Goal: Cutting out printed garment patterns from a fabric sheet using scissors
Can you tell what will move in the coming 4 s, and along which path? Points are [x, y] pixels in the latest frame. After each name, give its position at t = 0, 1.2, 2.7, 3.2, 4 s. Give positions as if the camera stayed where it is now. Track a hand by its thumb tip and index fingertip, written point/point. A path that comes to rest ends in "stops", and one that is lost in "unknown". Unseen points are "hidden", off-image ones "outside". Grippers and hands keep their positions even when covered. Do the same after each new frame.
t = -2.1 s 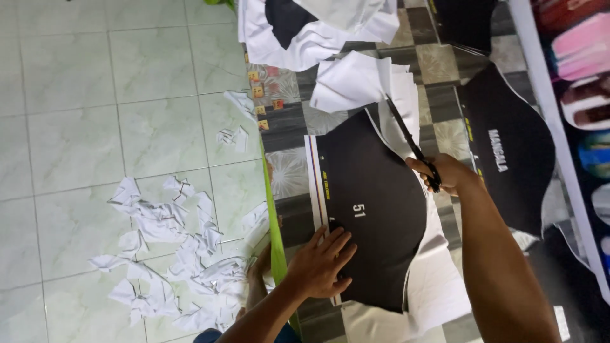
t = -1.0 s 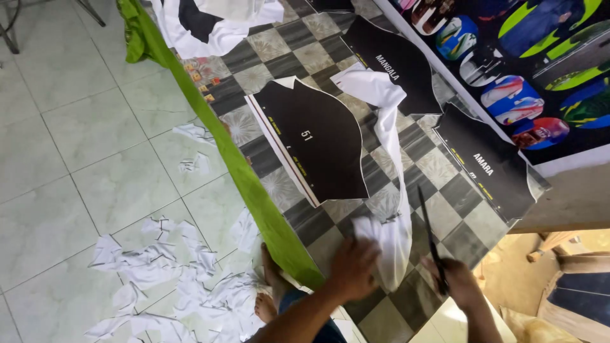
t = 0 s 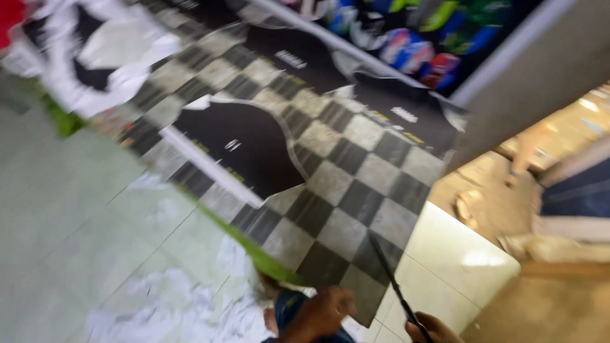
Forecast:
black tailor's scissors: [400, 295] [312, 229] [317, 228] stops
left hand: [350, 308]/[352, 294] [263, 202]/[261, 201] stops
right hand: [417, 332]/[418, 311] [318, 243]/[331, 248] [325, 243]/[337, 248] stops

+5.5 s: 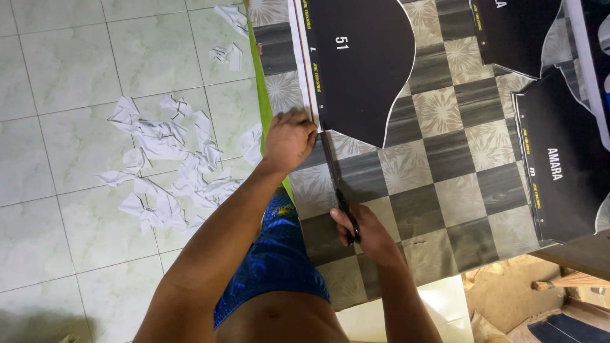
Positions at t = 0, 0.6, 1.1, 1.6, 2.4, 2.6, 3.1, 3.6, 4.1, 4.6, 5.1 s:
black tailor's scissors: [338, 191] [336, 184] [334, 177] [332, 169] [328, 151] [328, 144] [327, 132] [324, 123] [324, 113] [322, 99] [325, 86]
narrow white striped fabric strip: [303, 59] [303, 57] [303, 55] [303, 54] [302, 47] [303, 46] [301, 45] stops
right hand: [331, 207]/[340, 222] [329, 202]/[339, 217] [325, 194]/[334, 209] [323, 185]/[332, 204] [321, 161]/[327, 181] [319, 153]/[326, 171] [317, 142]/[327, 159] [314, 131]/[324, 148] [313, 116]/[321, 136] [309, 102]/[317, 125] [312, 86]/[319, 109]

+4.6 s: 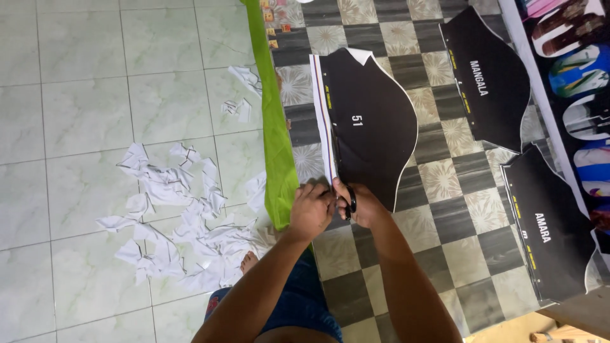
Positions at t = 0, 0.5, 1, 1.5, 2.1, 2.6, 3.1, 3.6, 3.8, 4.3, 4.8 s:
black tailor's scissors: [342, 173] [344, 163] [340, 151] [337, 144] [337, 126] [334, 114] [333, 104] [329, 93] [329, 92] [404, 197] [410, 303]
narrow white striped fabric strip: [323, 129] [323, 125] [323, 124] [322, 124] [323, 125] [322, 121] [322, 119] [321, 120] [322, 130] [335, 143] [342, 124]
left hand: [333, 205]/[332, 201] [335, 201]/[333, 200] [334, 199]/[333, 199] [334, 200]/[334, 199] [335, 198]/[334, 197] [335, 198]/[333, 199] [335, 199]/[334, 201] [333, 203]/[329, 205] [332, 218]/[330, 217] [341, 123]/[338, 123] [349, 51]/[356, 33]
right hand: [331, 176]/[336, 195] [333, 162]/[338, 181] [330, 148]/[336, 168] [329, 142]/[336, 161] [329, 126]/[336, 147] [325, 117]/[332, 133] [322, 106]/[330, 122] [320, 97]/[328, 113] [320, 102]/[325, 112] [389, 208]/[389, 224] [376, 285]/[373, 317]

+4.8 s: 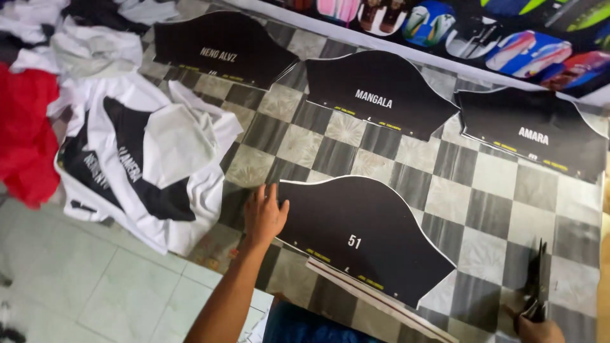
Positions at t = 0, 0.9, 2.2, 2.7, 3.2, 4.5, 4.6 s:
black sleeve panel printed 51: [360, 233] [357, 233] [372, 168] [395, 57] [378, 90] [374, 86] [374, 86]
white fabric sheet with GOODMAN sleeve print: [181, 141] [181, 141] [181, 141] [181, 141] [181, 141] [192, 162] [197, 161]
left hand: [288, 203]/[276, 186] [288, 229]/[282, 220] [302, 109]/[294, 113] [322, 54]/[316, 59] [313, 95]/[309, 94] [201, 201]/[198, 186] [185, 193]/[179, 178]
right hand: [506, 309]/[531, 328] [416, 294]/[417, 296] [467, 175]/[470, 182] [454, 102]/[456, 107] [426, 133]/[433, 141] unknown

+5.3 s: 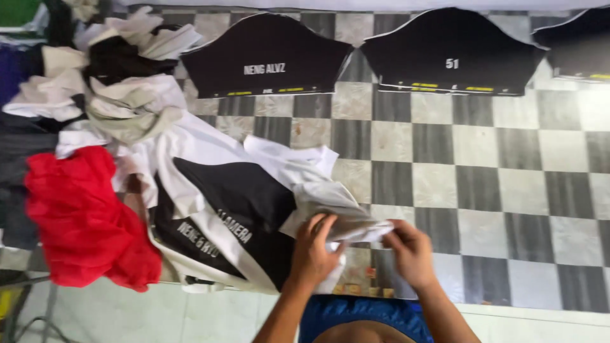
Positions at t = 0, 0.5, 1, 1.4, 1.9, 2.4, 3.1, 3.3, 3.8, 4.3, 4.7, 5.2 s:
white fabric sheet with GOODMAN sleeve print: [334, 212] [433, 228] [436, 214] [442, 215] [478, 232] [523, 217] [567, 122] [545, 176] [471, 164] [374, 199] [350, 177] [419, 151]
left hand: [341, 240]/[335, 218] [414, 213]/[414, 216] [607, 259]/[591, 227] [601, 269]/[588, 259] outside/[607, 266] outside outside outside outside outside outside [319, 144]/[322, 134]
right hand: [388, 230]/[384, 227] [578, 244]/[574, 253] [596, 239]/[597, 251] outside/[598, 243] outside outside outside outside outside [503, 336]/[484, 318] [536, 236]/[529, 231] outside

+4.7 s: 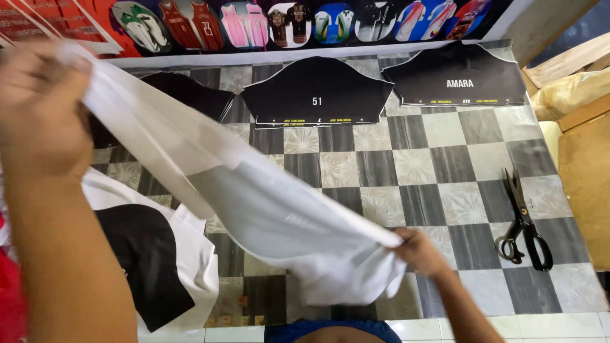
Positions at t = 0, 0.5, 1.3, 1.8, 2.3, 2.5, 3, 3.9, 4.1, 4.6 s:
white fabric sheet with GOODMAN sleeve print: [262, 210] [333, 178] [346, 197] [358, 201] [366, 191] stops
white fabric sheet with LLAMERA and NENE & RYO prints: [148, 262] [148, 262] [148, 262] [148, 262] [148, 262] [109, 254] [113, 254] [67, 266] [71, 266] [97, 256]
left hand: [83, 63]/[81, 53] [178, 181]/[180, 172] [229, 223]/[224, 212] [207, 242]/[194, 229] [146, 271]/[140, 263] [96, 298]/[90, 290] [77, 283]/[76, 282] [52, 338]/[51, 335] outside [96, 298]/[95, 296]
right hand: [387, 248]/[382, 244] [466, 200]/[458, 193] [450, 231]/[457, 230] [471, 244]/[475, 241] [253, 276]/[252, 266] [215, 278]/[215, 269] [225, 269]/[227, 262] [186, 269]/[193, 271] [157, 289]/[162, 287] [124, 300]/[126, 290]

